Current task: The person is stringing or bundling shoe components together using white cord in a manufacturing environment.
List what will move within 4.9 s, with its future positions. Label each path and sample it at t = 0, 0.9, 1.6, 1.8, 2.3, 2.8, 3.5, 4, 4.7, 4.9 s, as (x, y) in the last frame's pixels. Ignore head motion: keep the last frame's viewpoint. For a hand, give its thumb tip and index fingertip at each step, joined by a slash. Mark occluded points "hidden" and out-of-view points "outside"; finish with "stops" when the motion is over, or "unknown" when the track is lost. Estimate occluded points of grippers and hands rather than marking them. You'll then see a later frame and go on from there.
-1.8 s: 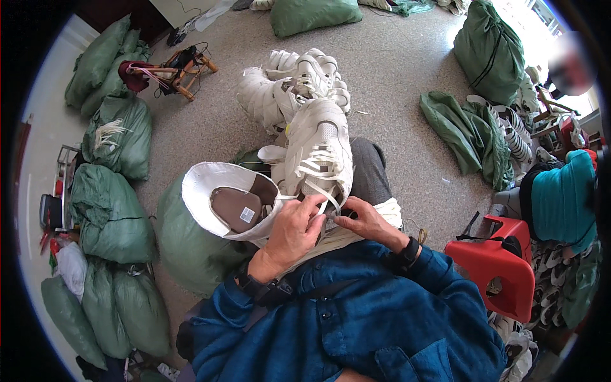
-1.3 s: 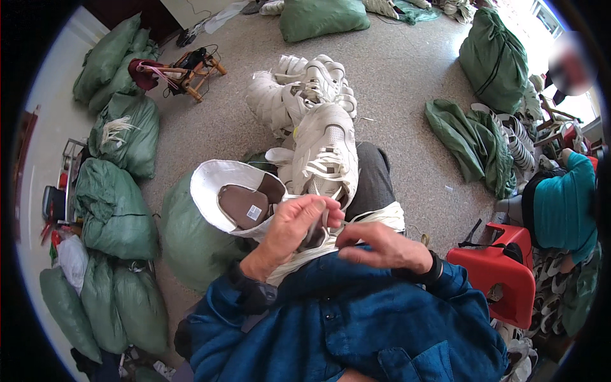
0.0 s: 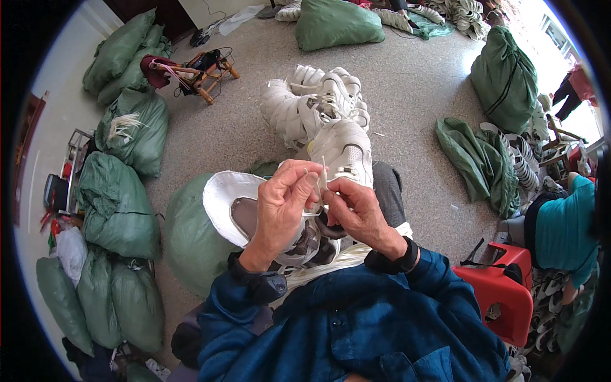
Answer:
white sneaker upper: (342, 172) (342, 172) (342, 172) (342, 172) (338, 184) (328, 192) (345, 189) (345, 187) (342, 186) (345, 191)
white shoelace: (325, 180) (333, 181) (335, 181) (337, 183) (340, 194) (324, 198) (340, 195) stops
left hand: (315, 175)/(324, 170) (323, 184)/(327, 179) (322, 188)/(334, 175) (325, 192)/(340, 179) (353, 240)/(358, 221) (348, 244)/(357, 222) (323, 194)/(322, 182) (320, 195)/(318, 193) (314, 223)/(309, 196) (299, 241)/(291, 226)
right hand: (324, 198)/(323, 198) (326, 196)/(318, 190) (336, 182)/(319, 195) (338, 187)/(323, 199) (362, 187)/(351, 185) (337, 178)/(323, 178) (377, 216)/(370, 205) (364, 209)/(365, 205) (375, 197)/(372, 186) (382, 198)/(381, 187)

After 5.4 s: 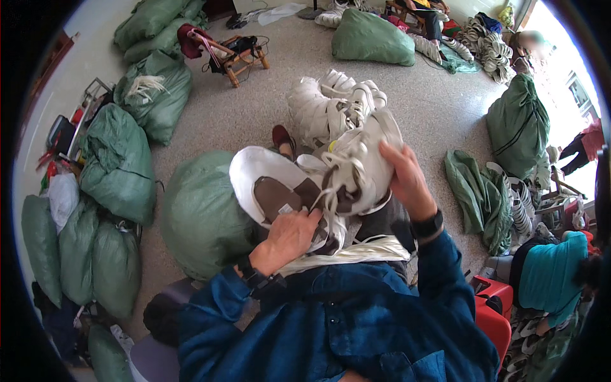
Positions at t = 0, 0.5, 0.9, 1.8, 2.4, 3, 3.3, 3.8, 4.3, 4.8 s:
white sneaker upper: (351, 181) (322, 234) (317, 233) (317, 233) hidden hidden hidden hidden hidden hidden
white sneaker upper: hidden (339, 182) (351, 185) (368, 178) (348, 201) (342, 206) (343, 209) (342, 198) (350, 197) (350, 197)
stack of unlaced white shoe uppers: (372, 138) (352, 151) (360, 151) (365, 146) (374, 150) (356, 163) (359, 164) (352, 153) (358, 151) (358, 153)
nested white uppers with brown lining: (274, 189) (257, 184) (287, 176) (347, 128) (300, 179) (283, 202) (278, 193) (292, 175) stops
white shoelace: (342, 181) (322, 230) hidden hidden hidden hidden hidden hidden hidden hidden
left hand: (312, 227)/(314, 215) (308, 244)/(315, 218) (303, 208)/(307, 186) (342, 199)/(321, 202) (313, 234)/(296, 238) (320, 240)/(308, 241) (314, 235)/(304, 234) (321, 224)/(320, 182) (347, 200)/(354, 180) (357, 189)/(359, 185)
right hand: (382, 140)/(368, 138) (340, 167)/(336, 154) (373, 194)/(377, 182) (391, 159)/(368, 156) (390, 158)/(380, 150) (373, 183)/(373, 176) (388, 220)/(389, 203) (351, 207)/(359, 175) (370, 189)/(366, 174) (393, 169)/(388, 160)

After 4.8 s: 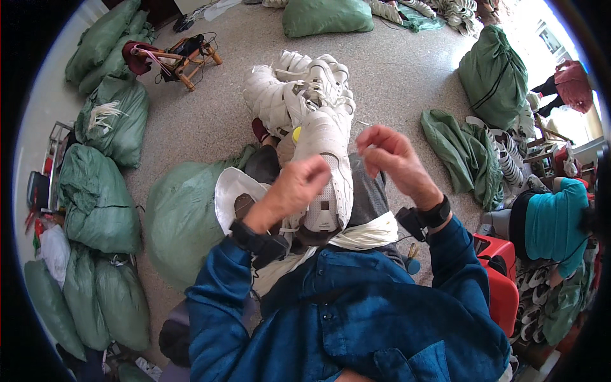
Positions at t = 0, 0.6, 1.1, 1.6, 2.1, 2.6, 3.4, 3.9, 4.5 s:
white sneaker upper: (327, 196) (327, 196) (327, 196) (315, 188) (322, 187) (322, 189) (322, 189) (325, 190) (327, 191)
white shoelace: hidden hidden hidden hidden hidden (346, 245) (335, 223) (347, 198) (349, 192)
left hand: (329, 181)/(330, 177) (321, 141)/(318, 138) (276, 165)/(272, 157) (306, 216)/(294, 180) (330, 244)/(339, 208) (351, 260)/(353, 225) (239, 228)/(233, 228) (346, 212)/(337, 195) (351, 219)/(343, 195)
right hand: (365, 153)/(358, 144) (350, 168)/(343, 161) (357, 165)/(357, 146) (339, 213)/(338, 171) (342, 237)/(343, 230) (357, 251)/(355, 256) (492, 186)/(489, 198) (357, 185)/(351, 185) (353, 192)/(356, 190)

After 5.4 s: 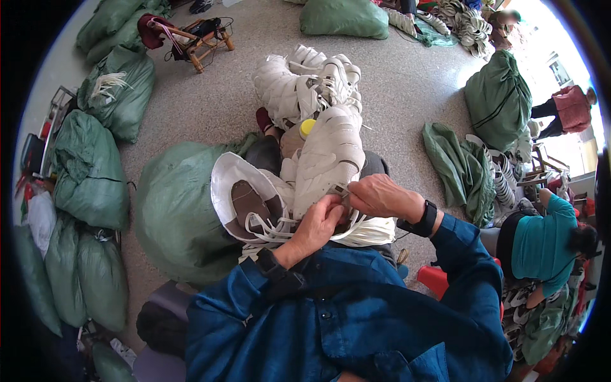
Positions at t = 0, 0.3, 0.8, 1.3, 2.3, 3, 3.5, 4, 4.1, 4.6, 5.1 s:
white sneaker upper: (323, 188) (320, 187) (337, 177) (337, 177) (337, 177) (337, 177) (334, 187) (329, 188) (327, 192) stops
white shoelace: (347, 196) (342, 192) (321, 177) (366, 183) (372, 188) (356, 189) (353, 183) (343, 188) stops
left hand: (342, 207)/(344, 202) (340, 197)/(340, 205) (308, 195)/(324, 194) (364, 185)/(375, 187) (360, 209)/(361, 209) (332, 211)/(332, 206) (334, 190)/(332, 182) (321, 171)/(319, 151) (323, 170)/(318, 152) (328, 193)/(337, 172) (329, 196)/(336, 183)
right hand: (353, 197)/(363, 197) (349, 199)/(357, 196) (357, 204)/(350, 194) (329, 236)/(320, 238) (372, 212)/(366, 209) (357, 212)/(355, 206) (352, 199)/(351, 198) (344, 192)/(344, 192) (346, 192)/(346, 192) (345, 194)/(346, 192) (345, 194)/(342, 196)

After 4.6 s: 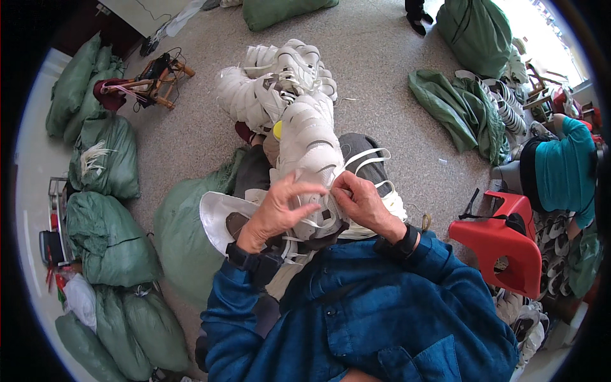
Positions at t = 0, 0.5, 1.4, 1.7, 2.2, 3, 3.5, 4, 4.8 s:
white shoelace: (332, 186) (328, 189) (327, 189) (329, 190) (327, 190) (326, 175) (356, 161) (351, 164) (374, 158)
left hand: (315, 198)/(316, 174) (319, 198)/(323, 182) (322, 192)/(322, 183) (323, 194)/(324, 182) (321, 192)/(321, 183) (311, 179)/(321, 173) (307, 173)/(316, 169) (296, 204)/(297, 196) (243, 154)/(245, 149)
right hand: (336, 191)/(337, 187) (336, 190)/(335, 192) (336, 191)/(337, 192) (336, 190)/(337, 192) (335, 191)/(336, 193) (329, 188)/(330, 184) (320, 191)/(314, 181) (321, 187)/(313, 179) (317, 170)/(312, 160)

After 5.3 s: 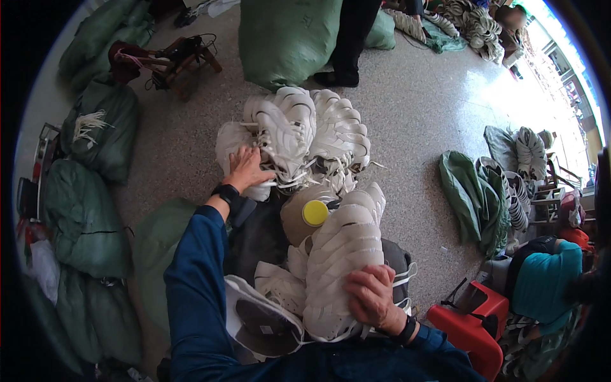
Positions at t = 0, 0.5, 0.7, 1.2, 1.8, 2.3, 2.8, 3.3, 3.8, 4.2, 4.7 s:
white sneaker upper: (336, 308) (330, 305) (331, 305) (330, 304) (334, 302) (334, 309) (330, 308) (332, 306) (334, 304) (347, 300) (342, 302)
white shoelace: (403, 277) (403, 277) (403, 277) (403, 277) (403, 277) (403, 277) (403, 277) (403, 277) (403, 277) (361, 289) (350, 291)
bundle of laced white shoe uppers: (284, 129) (278, 135) (269, 137) (264, 92) (347, 121) stops
left hand: (270, 176)/(255, 147) (279, 172)/(263, 159) (261, 167)/(261, 168) (289, 78)/(277, 74) (318, 151)/(333, 126) (285, 189)/(290, 165) (297, 325)/(306, 304) (67, 207)/(67, 194) (277, 327)/(287, 319) (336, 308)/(335, 295) (330, 313)/(328, 296)
right hand: (351, 298)/(348, 286) (347, 300)/(342, 286) (346, 300)/(340, 287) (343, 301)/(339, 287) (346, 297)/(341, 286) (351, 290)/(346, 282) (349, 288)/(347, 281) (348, 287)/(345, 279) (350, 285)/(347, 277) (373, 297)/(379, 282) (355, 308)/(367, 289)

